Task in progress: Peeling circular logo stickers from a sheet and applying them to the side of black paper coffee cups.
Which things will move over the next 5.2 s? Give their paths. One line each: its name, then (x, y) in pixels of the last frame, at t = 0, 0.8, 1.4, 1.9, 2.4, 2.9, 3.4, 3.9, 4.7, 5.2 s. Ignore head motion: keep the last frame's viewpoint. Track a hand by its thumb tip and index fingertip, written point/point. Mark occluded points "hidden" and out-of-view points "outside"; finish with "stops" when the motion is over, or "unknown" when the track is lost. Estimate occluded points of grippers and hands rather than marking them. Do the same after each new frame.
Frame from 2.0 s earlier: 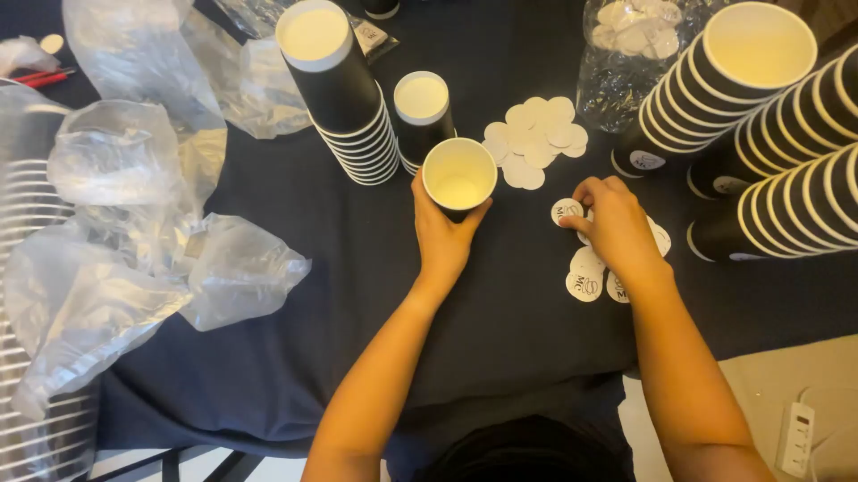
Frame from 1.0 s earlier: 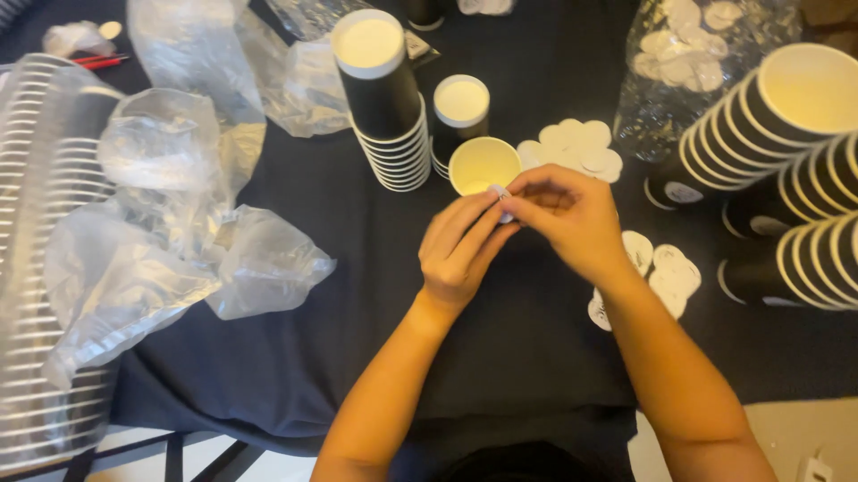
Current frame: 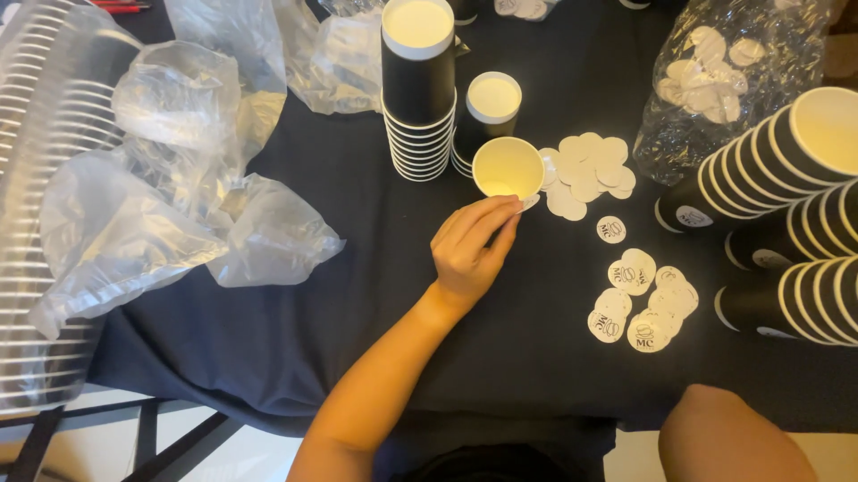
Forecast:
left hand: (518, 206)/(519, 202) (535, 214)/(540, 205) stops

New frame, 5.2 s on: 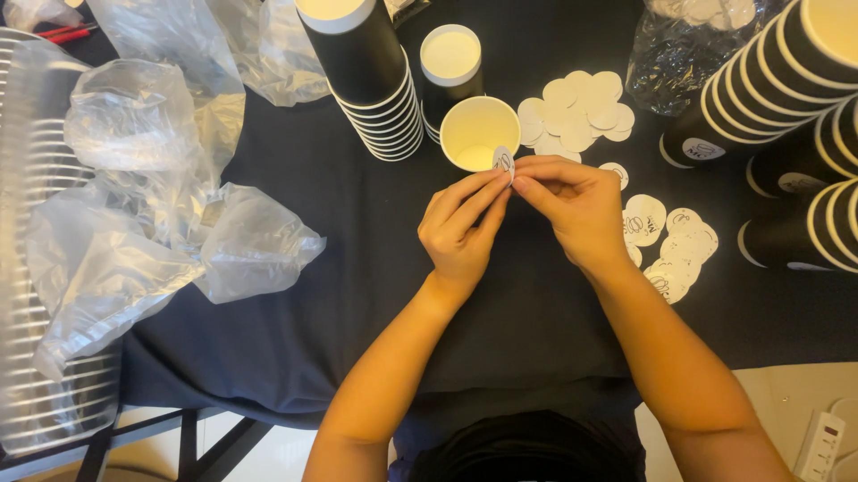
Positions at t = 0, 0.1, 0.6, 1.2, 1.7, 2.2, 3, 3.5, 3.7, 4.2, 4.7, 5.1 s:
black paper cup: (480, 138) (480, 138) (480, 138) (480, 138) (480, 138) (480, 138) (479, 145) (494, 159) (481, 167) (484, 183) (476, 168) (502, 155)
round white logo sticker: (503, 161) (503, 161) (504, 164) (514, 168) (490, 160) (480, 159) (507, 172) (528, 164) (532, 168) (558, 153) (538, 148) (525, 168)
round white sticker backing: hidden hidden hidden (515, 166) (572, 117) (607, 121) (611, 113) hidden hidden hidden hidden hidden
left hand: (507, 184)/(506, 173) (508, 184)/(507, 173) (507, 186)/(511, 175) (516, 185)/(508, 176) (474, 168)/(471, 163) (472, 166)/(466, 169) (504, 174)/(444, 131) (481, 158)/(491, 135) (451, 162)/(479, 144) (442, 189)/(476, 160) (444, 180)/(469, 140) (486, 155)/(492, 124)
right hand: (513, 179)/(514, 172) (514, 178)/(515, 172) (517, 182)/(520, 173) (516, 183)/(519, 179) (586, 123)/(591, 128) (603, 125)/(596, 116) (521, 165)/(522, 166) (546, 158)/(546, 152) (545, 160)/(550, 151) (531, 164)/(558, 128) (550, 150)/(555, 147) (544, 161)/(543, 165)

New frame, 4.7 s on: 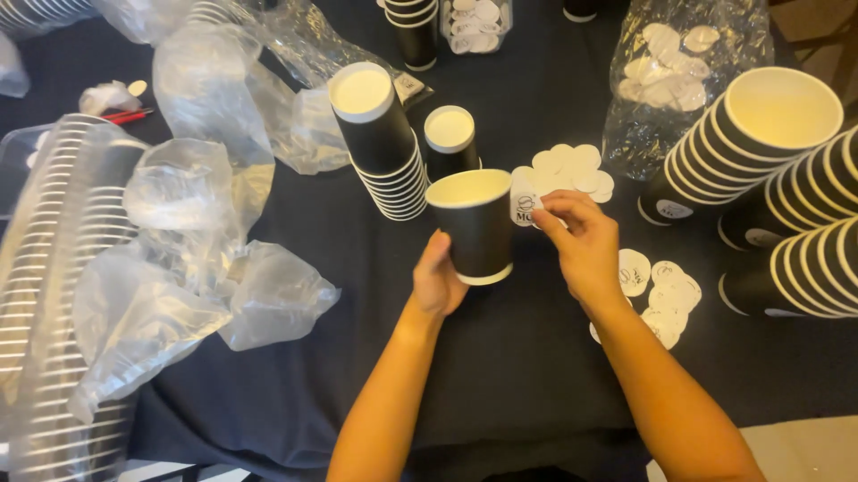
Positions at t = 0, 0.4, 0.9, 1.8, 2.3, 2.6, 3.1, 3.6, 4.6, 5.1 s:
black paper cup: (475, 225) (494, 214) (500, 215) (500, 213) (515, 219) (502, 215) (542, 192) (806, 94) (742, 108) (742, 108)
black paper cup: (450, 142) (450, 142) (450, 142) (450, 142) (450, 142) (450, 142) (450, 142) (450, 142) (496, 206) (541, 171)
short stack of black paper cups: (449, 166) (449, 166) (449, 166) (449, 166) (449, 166) (449, 166) (449, 166) (449, 166) (483, 244) (472, 212)
round white logo sticker: (527, 208) (514, 224) (512, 225) (519, 235) (530, 237) (516, 232) (549, 232) (752, 117) (747, 122) hidden
left hand: (447, 235)/(468, 202) (482, 214)/(487, 188) (483, 217)/(487, 187) (488, 233)/(472, 189) (505, 235)/(489, 195) (487, 229)/(476, 192) (499, 237)/(487, 191) (485, 225)/(468, 196) (523, 256)/(472, 193) (505, 237)/(456, 193)
right hand: (537, 210)/(541, 207) (532, 218)/(531, 222) (529, 223)/(531, 229) (517, 226)/(540, 228) (543, 215)/(550, 182) (500, 236)/(532, 176) (532, 232)/(593, 153) (720, 104)/outside (468, 220)/(496, 160) (550, 197)/(590, 123)

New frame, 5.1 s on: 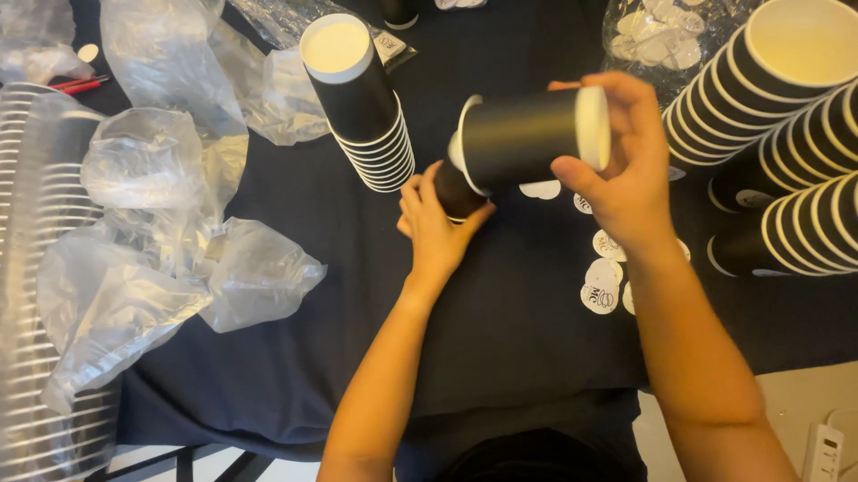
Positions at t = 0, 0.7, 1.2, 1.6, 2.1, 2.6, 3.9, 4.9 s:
black paper cup: (534, 138) (464, 200) (494, 210) (519, 215) (497, 221) stops
short stack of black paper cups: (460, 185) (439, 161) stops
round white logo sticker: (585, 202) (590, 199) (592, 198) (598, 195) (528, 157) (484, 195) stops
left hand: (494, 210)/(442, 164) (515, 218)/(457, 191) (535, 250)/(481, 180) (540, 251)/(493, 188) (522, 240)/(459, 208) (485, 209)/(481, 202) (489, 220)/(487, 215) (491, 218)/(490, 216)
right hand: (544, 167)/(587, 83) (535, 225)/(543, 200) (588, 205)/(607, 192) (600, 201)/(600, 182) (534, 165)/(547, 141) (493, 200)/(494, 191) (493, 215)/(493, 207) (494, 216)/(496, 206)

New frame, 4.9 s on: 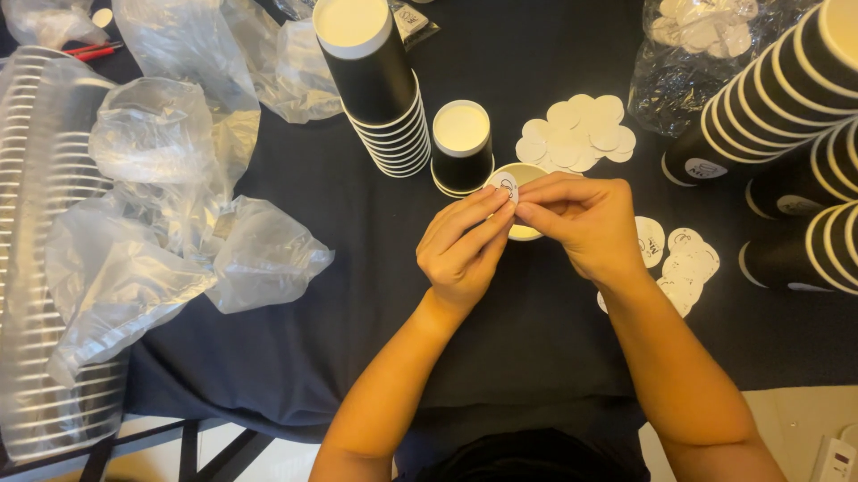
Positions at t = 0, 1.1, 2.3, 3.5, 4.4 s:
round white logo sticker: (503, 189) (502, 190) (503, 188) (509, 201) (545, 214)
left hand: (514, 210)/(513, 208) (513, 211)/(512, 207) (512, 209)/(510, 203) (512, 202)/(506, 198) (476, 195)/(468, 209)

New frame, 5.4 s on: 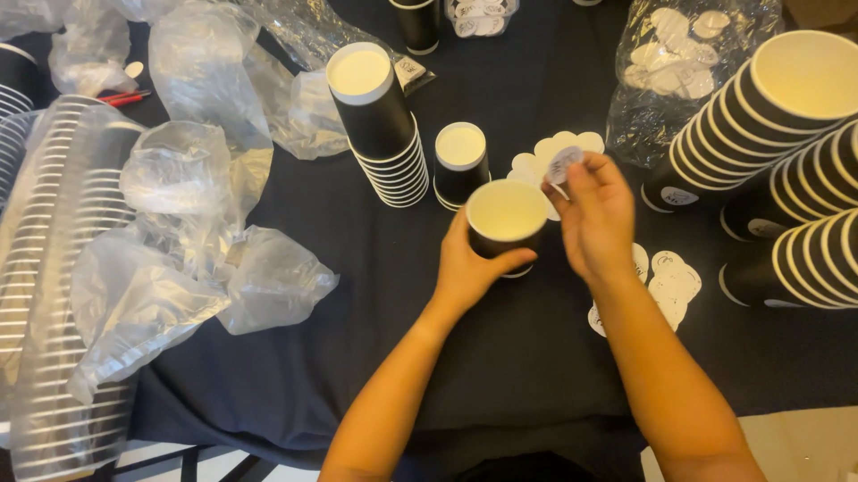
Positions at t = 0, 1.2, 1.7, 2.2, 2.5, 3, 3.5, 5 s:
black paper cup: (507, 225) (476, 231) (481, 230) (480, 227) (476, 224) (475, 223) (475, 224) (487, 229)
round white logo sticker: (564, 165) (519, 177) (547, 175) (484, 232) (482, 229) (481, 229) (488, 235) (496, 254)
left hand: (533, 257)/(487, 194) (451, 237)/(474, 187) (462, 228)/(474, 197) (435, 200)/(472, 192) (430, 201)/(469, 192) (427, 203)/(467, 192) (438, 211)/(464, 192) (442, 223)/(473, 185)
right hand: (573, 165)/(574, 161) (544, 179)/(543, 183) (557, 180)/(560, 187) (502, 231)/(506, 233) (501, 229)/(503, 230) (500, 229)/(502, 230) (491, 231)/(514, 234) (504, 236)/(501, 186)

